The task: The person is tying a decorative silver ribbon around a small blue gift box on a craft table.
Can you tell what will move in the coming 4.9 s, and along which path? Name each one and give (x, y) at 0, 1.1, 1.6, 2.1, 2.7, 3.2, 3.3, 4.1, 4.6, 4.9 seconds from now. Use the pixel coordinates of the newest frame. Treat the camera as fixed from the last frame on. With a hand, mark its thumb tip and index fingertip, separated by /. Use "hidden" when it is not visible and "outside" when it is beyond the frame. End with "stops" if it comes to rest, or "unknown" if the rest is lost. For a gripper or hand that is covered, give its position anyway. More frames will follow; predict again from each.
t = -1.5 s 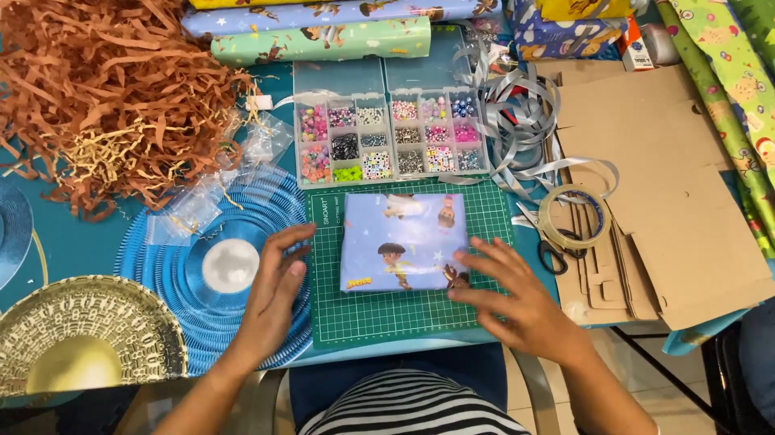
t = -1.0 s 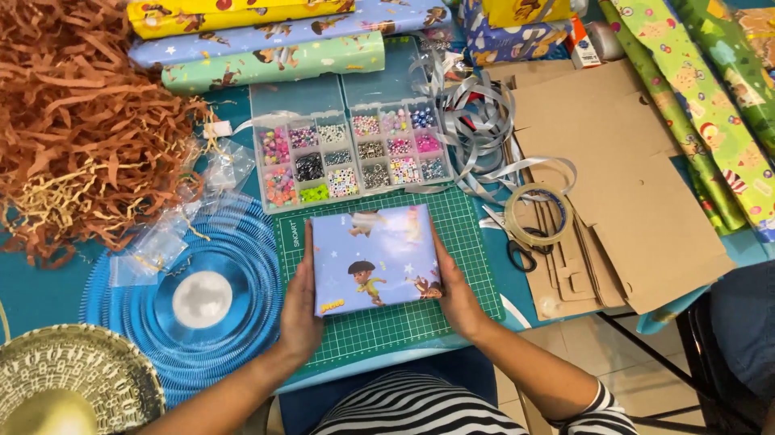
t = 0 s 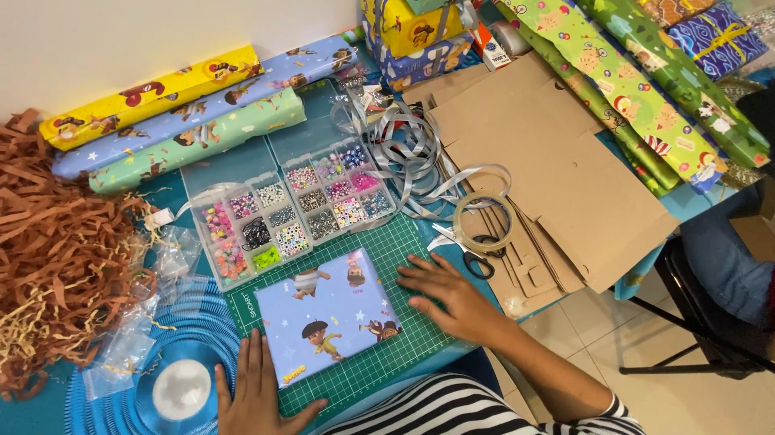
small blue wrapped gift box: (327, 317) (327, 317) (327, 317) (327, 317) (327, 317) (327, 317) (327, 317) (323, 315) (328, 332) (322, 344)
length of silver ribbon: hidden (600, 147) (356, 224) (334, 206) (355, 328) (339, 347) (342, 356) (347, 371) (288, 359) (398, 325)
left hand: (330, 400)/(262, 336) (298, 386)/(270, 316) (155, 258)/(177, 288) outside/(1, 336) (211, 419)/(212, 418) (288, 384)/(260, 357) (290, 412)/(268, 382) (295, 412)/(295, 395) (272, 381)/(285, 369) (267, 378)/(267, 365)
right hand: (411, 303)/(395, 281) (699, 29)/(713, 54) (541, 185)/(509, 144) (661, 119)/(639, 99) (549, 207)/(549, 207) (411, 308)/(385, 285) (419, 300)/(414, 304) (383, 343)/(345, 296) (401, 312)/(357, 355) (402, 340)/(404, 383)

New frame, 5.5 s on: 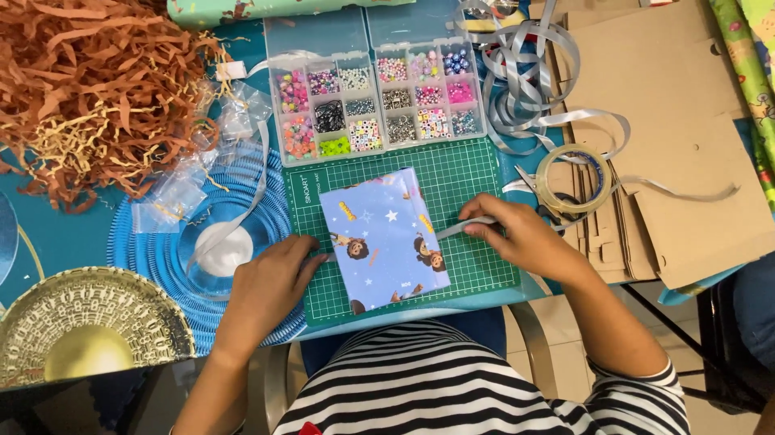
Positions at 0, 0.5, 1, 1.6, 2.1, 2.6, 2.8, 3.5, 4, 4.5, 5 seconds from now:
small blue wrapped gift box: (384, 240) (384, 240) (384, 240) (384, 240) (384, 240) (384, 240) (384, 240) (384, 240) (394, 234) (393, 228) (397, 229)
length of silver ribbon: (448, 232) (453, 209) (317, 274) (427, 153) (410, 184) (385, 226) (387, 226) (390, 241) (392, 230) stops
left hand: (319, 260)/(320, 250) (271, 285)/(247, 297) (159, 295)/(212, 298) (423, 184)/(461, 134) (442, 144)/(478, 167) (260, 145)/(291, 155) (259, 142)/(281, 134) (370, 234)/(360, 224) (376, 182)/(372, 180) (361, 180)/(357, 181) (343, 196)/(337, 200)
right hand: (466, 231)/(461, 219) (477, 197)/(463, 195) (504, 210)/(485, 209) (469, 160)/(435, 134) (482, 122)/(457, 111) (557, 306)/(552, 303) (511, 336)/(517, 332) (419, 273)/(431, 265) (420, 309)/(415, 304) (438, 294)/(438, 303) (462, 264)/(470, 284)

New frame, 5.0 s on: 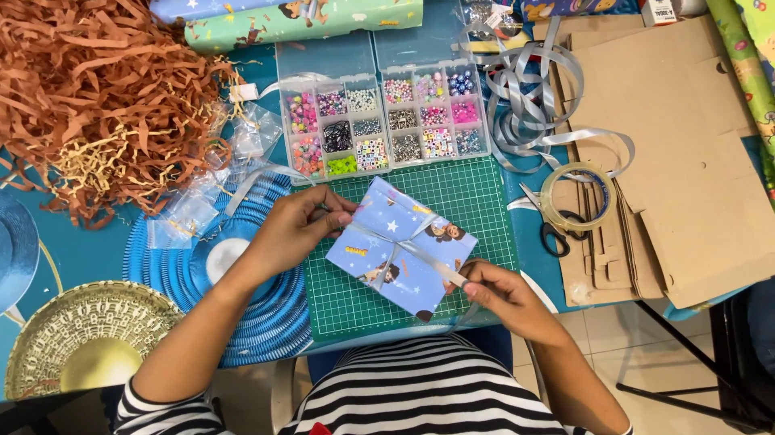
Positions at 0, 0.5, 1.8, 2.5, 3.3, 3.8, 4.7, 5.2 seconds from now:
small blue wrapped gift box: (401, 248) (401, 247) (396, 249) (409, 277) (386, 280) (387, 285) (387, 285) (376, 272)
length of silver ribbon: (400, 244) (400, 244) (398, 249) (408, 287) (397, 279) (401, 271) (394, 273) (389, 263)
left hand: (348, 215)/(343, 219) (347, 214)/(344, 221) (341, 229)/(342, 235) (326, 255)/(328, 250) (325, 315)/(342, 302) (334, 305)/(337, 303) (372, 286)/(382, 249) (377, 260)/(390, 239)
right hand: (465, 283)/(473, 303) (464, 279)/(469, 298) (453, 261)/(461, 259) (489, 258)/(504, 247) (483, 285)/(460, 284) (497, 269)/(455, 277) (405, 269)/(403, 260) (394, 285)/(389, 255)

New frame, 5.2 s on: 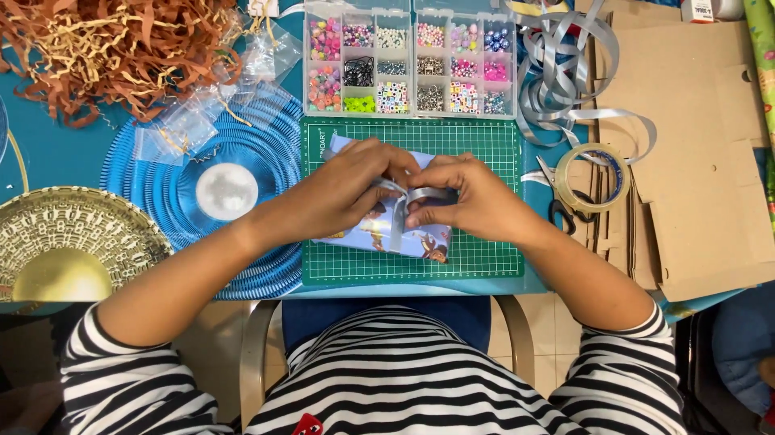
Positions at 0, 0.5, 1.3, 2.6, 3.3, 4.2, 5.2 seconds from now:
small blue wrapped gift box: (390, 203) (387, 197) (383, 188) (393, 190) (388, 189) (387, 193) (390, 168)
length of silver ribbon: (403, 198) (397, 199) (392, 193) (393, 191) (397, 173) (402, 180) (405, 177)
left hand: (392, 191)/(414, 166) (389, 196)/(388, 177) (382, 236)/(385, 243) (371, 183)/(362, 180) (364, 181)/(365, 184) (388, 172)/(396, 189) (405, 191)/(405, 181)
right hand: (403, 224)/(402, 193) (396, 210)/(399, 195) (404, 201)/(407, 191) (408, 198)/(406, 186) (406, 204)/(405, 164) (406, 187)/(398, 177) (414, 193)/(415, 188)

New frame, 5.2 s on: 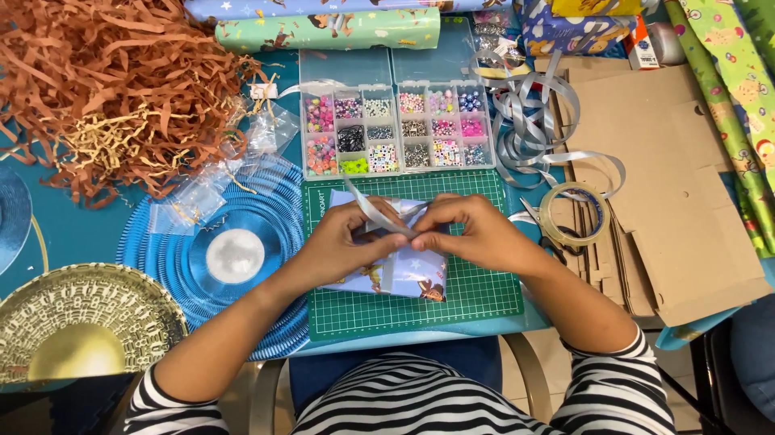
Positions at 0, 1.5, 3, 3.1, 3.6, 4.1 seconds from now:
length of silver ribbon: (401, 231) (395, 207) (391, 213) stops
left hand: (402, 244)/(402, 234) (390, 211)/(389, 206) (390, 211)/(387, 216) (390, 211)/(386, 218) (391, 211)/(388, 215) (392, 211)/(387, 210)
right hand: (410, 245)/(411, 240) (402, 213)/(407, 204) (396, 223)/(402, 199) (401, 223)/(406, 187) (416, 206)/(416, 200) (438, 220)/(439, 228)

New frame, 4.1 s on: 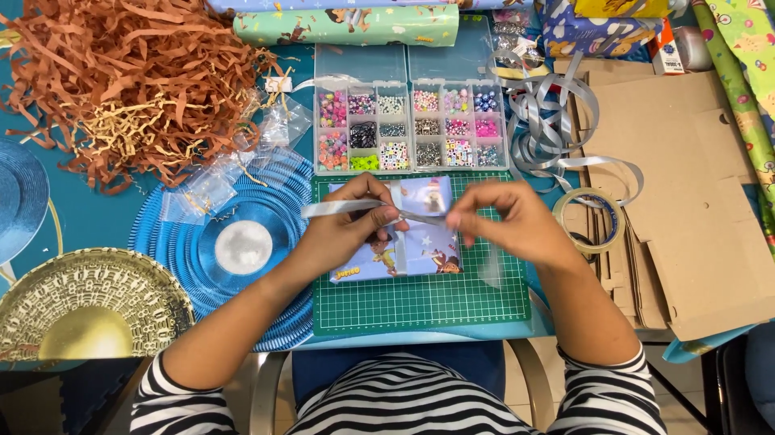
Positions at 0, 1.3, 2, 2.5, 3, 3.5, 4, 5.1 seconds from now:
small blue wrapped gift box: (395, 230) (395, 230) (395, 230) (395, 230) (391, 229) (409, 257) (427, 227) (414, 237)
length of silver ribbon: (401, 214) (409, 224) (399, 227) (396, 234) (398, 231) (409, 261) (426, 226) (416, 238)
left hand: (400, 210)/(395, 209) (403, 226)/(403, 235) (390, 243)/(388, 249) (401, 266)/(397, 265) (398, 267)/(396, 266) (388, 276)/(380, 279) (401, 247)/(398, 245) (376, 254)/(379, 255)
right hand: (447, 221)/(447, 230) (407, 227)/(400, 214) (410, 202)/(411, 193) (398, 176)/(396, 173) (397, 173)/(403, 173) (428, 241)/(429, 207) (453, 216)/(452, 210) (452, 223)/(445, 222)

